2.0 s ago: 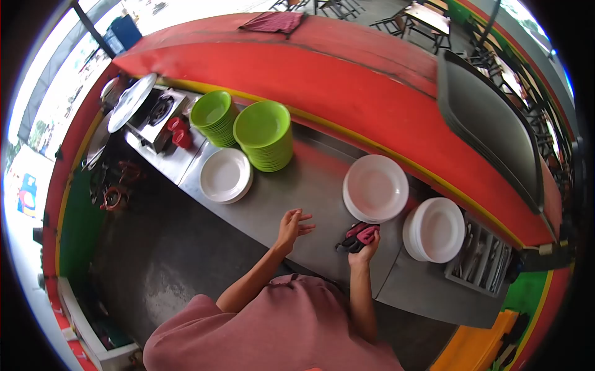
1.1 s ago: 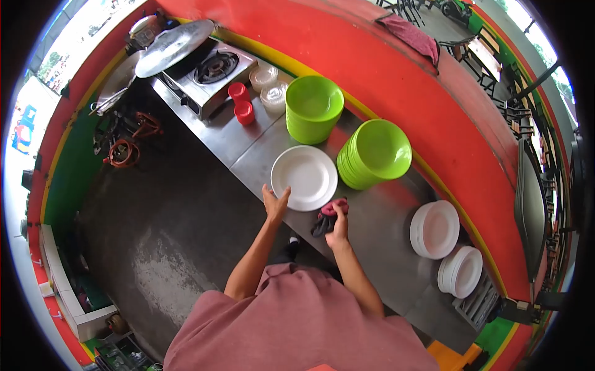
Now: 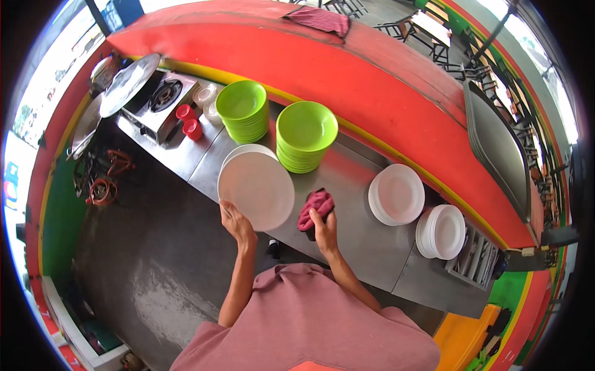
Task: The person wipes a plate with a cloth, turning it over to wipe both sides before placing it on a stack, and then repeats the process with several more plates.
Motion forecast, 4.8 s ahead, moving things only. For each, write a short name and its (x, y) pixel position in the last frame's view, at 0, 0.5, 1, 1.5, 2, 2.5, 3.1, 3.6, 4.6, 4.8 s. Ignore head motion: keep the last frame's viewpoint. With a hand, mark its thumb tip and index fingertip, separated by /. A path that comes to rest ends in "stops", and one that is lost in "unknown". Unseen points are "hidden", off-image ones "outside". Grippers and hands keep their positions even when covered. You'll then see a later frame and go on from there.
pink and black cloth: (315, 208) (353, 221) (405, 222) (406, 208) (396, 222) (414, 204) (396, 225) (424, 213) (428, 217) (420, 222)
white plate: (257, 191) (366, 223) (400, 219) (411, 226) (403, 207) (404, 230) (406, 207) (400, 225) (400, 232) (394, 246)
left hand: (223, 201)/(231, 191) (332, 217)/(340, 228) (377, 205)/(378, 212) (393, 202)/(394, 213) (379, 192)/(381, 203) (391, 205)/(393, 212) (386, 191)/(384, 205) (403, 202)/(394, 213) (415, 214)/(410, 207) (423, 228)/(420, 221)
right hand: (313, 210)/(313, 202) (340, 238)/(347, 218) (391, 231)/(404, 216) (396, 220)/(404, 201) (386, 239)/(394, 218) (400, 213)/(414, 195) (386, 239)/(396, 217) (416, 218)/(432, 201) (420, 221)/(431, 209) (412, 231)/(423, 215)

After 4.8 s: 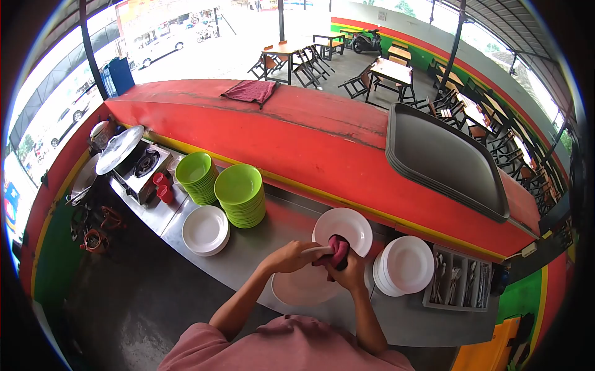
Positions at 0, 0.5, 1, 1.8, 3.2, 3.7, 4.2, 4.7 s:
pink and black cloth: (335, 253) (352, 250) (347, 247) (332, 251) (372, 284) (389, 264) (356, 248) (347, 272)
white plate: (307, 278) (318, 267) (312, 269) (314, 286) (333, 249) (326, 249) (323, 267) (340, 246)
left hand: (323, 255)/(327, 250) (308, 244)/(311, 238) (322, 241)/(330, 235) (323, 253)/(323, 252) (309, 228)/(304, 211) (305, 225)/(312, 234) (326, 247)/(322, 254) (312, 243)/(313, 254)
right hand: (327, 263)/(338, 246) (342, 253)/(356, 239) (336, 253)/(348, 242) (316, 260)/(328, 240) (352, 288)/(365, 272) (390, 265)/(400, 255) (348, 250)/(360, 231) (363, 254)/(354, 247)

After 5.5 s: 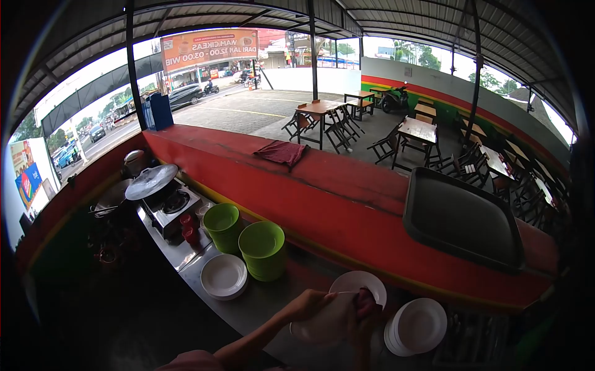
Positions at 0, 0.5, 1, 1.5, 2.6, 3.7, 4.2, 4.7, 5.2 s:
pink and black cloth: (364, 302) (376, 301) (348, 319) (371, 315) (313, 346) outside outside (360, 353) (363, 338)
white plate: (327, 319) (343, 298) (350, 289) (349, 321) (284, 349) (282, 370) (288, 354) (336, 324) (355, 306)
left hand: (334, 296)/(335, 297) (320, 278)/(329, 290) (331, 288)/(336, 307) (346, 313)/(340, 324) (248, 340)/(258, 355) (235, 362)/(256, 361) (251, 340)/(260, 339) (315, 313)/(318, 305) (335, 305)/(332, 296)
right hand: (365, 301)/(361, 294) (373, 303)/(377, 292) (331, 320)/(354, 304) (375, 300)/(374, 294) (317, 331)/(317, 326) outside/(323, 368) (316, 370)/(325, 363) (359, 340)/(362, 338) (375, 322)/(373, 325)

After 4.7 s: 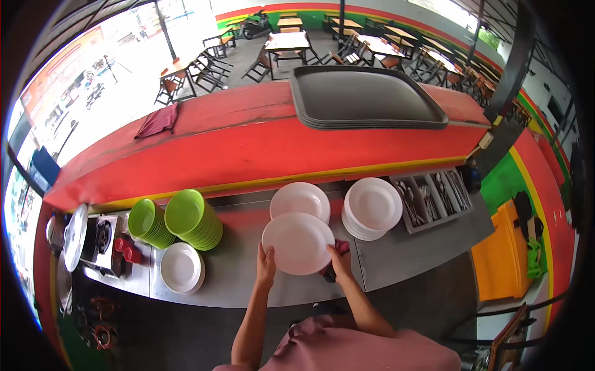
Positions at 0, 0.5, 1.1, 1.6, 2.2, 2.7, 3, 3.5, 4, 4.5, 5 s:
pink and black cloth: (337, 256) (329, 241) (280, 266) (206, 275) (186, 281) (178, 276) (213, 272) (211, 263) (202, 276) (198, 261) (195, 269)
white plate: (297, 243) (303, 218) (297, 209) stops
white plate: (181, 267) (181, 267) (181, 267) (180, 267) (161, 276) (194, 289) (194, 273) (227, 278) (196, 259) (208, 280) (193, 247)
left hand: (271, 245)/(269, 237) (284, 227)/(276, 221) (215, 266)/(209, 258) (172, 278)/(163, 278) (149, 285)/(149, 279) (167, 287)/(175, 286) (165, 268)/(175, 265) (193, 259)/(206, 261) (163, 254)/(171, 247) (172, 262)/(186, 260) (158, 247)/(168, 240)
right hand: (327, 245)/(329, 242) (330, 222)/(329, 225) (287, 250)/(281, 254) (208, 263)/(209, 263) (188, 277)/(193, 273) (174, 283)/(176, 265) (208, 277)/(218, 259) (204, 266)/(207, 246) (195, 283)/(203, 263) (189, 265)/(195, 244) (188, 275)/(199, 254)

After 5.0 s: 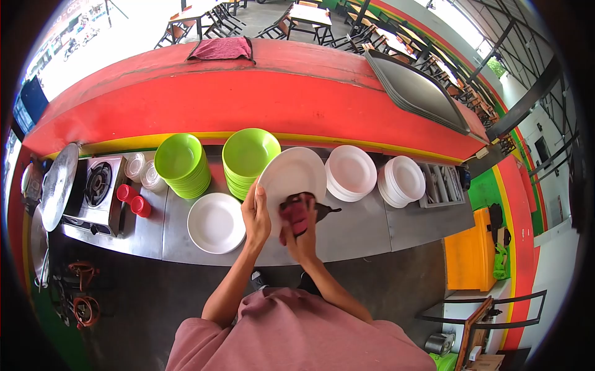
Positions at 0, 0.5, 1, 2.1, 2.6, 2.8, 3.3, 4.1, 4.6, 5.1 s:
pink and black cloth: (297, 215) (327, 195) (360, 206) (253, 250) (302, 227) (314, 218) (304, 243) (276, 232) (278, 249) (303, 203)
white plate: (291, 190) (295, 218) (292, 233) (219, 232) (243, 262) (274, 268) (269, 249) (245, 267) (254, 242) (249, 235)
left hand: (261, 188)/(263, 180) (270, 201)/(274, 192) (249, 204)/(264, 205) (178, 223)/(191, 213) (199, 232)/(216, 229) (228, 238)/(246, 235) (242, 263)/(252, 258) (231, 261)/(236, 261) (249, 268)/(254, 268) (213, 230)/(231, 229)
right hand: (286, 223)/(305, 198) (319, 193)/(329, 181) (359, 201)/(358, 191) (248, 265)/(248, 244) (303, 230)/(291, 211) (334, 221)/(297, 213) (313, 219)/(299, 213) (264, 235)/(264, 210) (282, 225)/(269, 228) (294, 198)/(289, 183)

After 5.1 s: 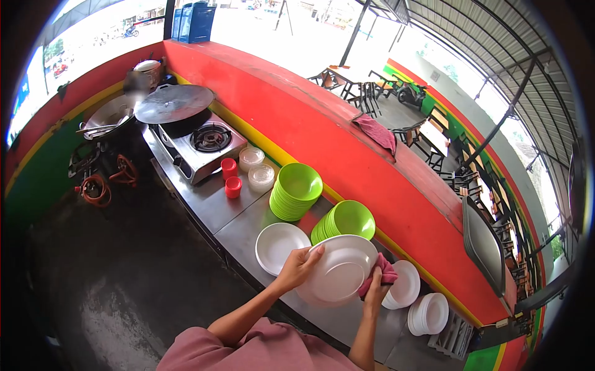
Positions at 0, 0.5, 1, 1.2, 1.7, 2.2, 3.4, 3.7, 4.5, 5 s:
pink and black cloth: (380, 275) (356, 267) (338, 284) (359, 268) (359, 289) (390, 296) (447, 304) (430, 305) (420, 294) (422, 299)
white plate: (337, 270) (348, 267) (362, 255) (363, 264) (370, 267) (403, 280) (426, 303) (411, 296) (410, 284) (410, 285)
left hand: (322, 248)/(326, 257) (335, 250)/(336, 259) (328, 236)/(336, 255) (339, 245)/(337, 264) (355, 260)/(346, 272) (388, 270)/(381, 285) (418, 293)/(407, 291) (396, 297)/(393, 283) (395, 280)/(395, 266) (394, 280)/(392, 265)
right hand: (378, 267)/(380, 257) (352, 266)/(363, 250) (317, 282)/(334, 266) (352, 268)/(362, 249) (376, 284)/(374, 275) (380, 294)/(391, 282) (452, 306)/(450, 297) (434, 302)/(433, 299) (418, 292)/(423, 291) (420, 297)/(425, 296)

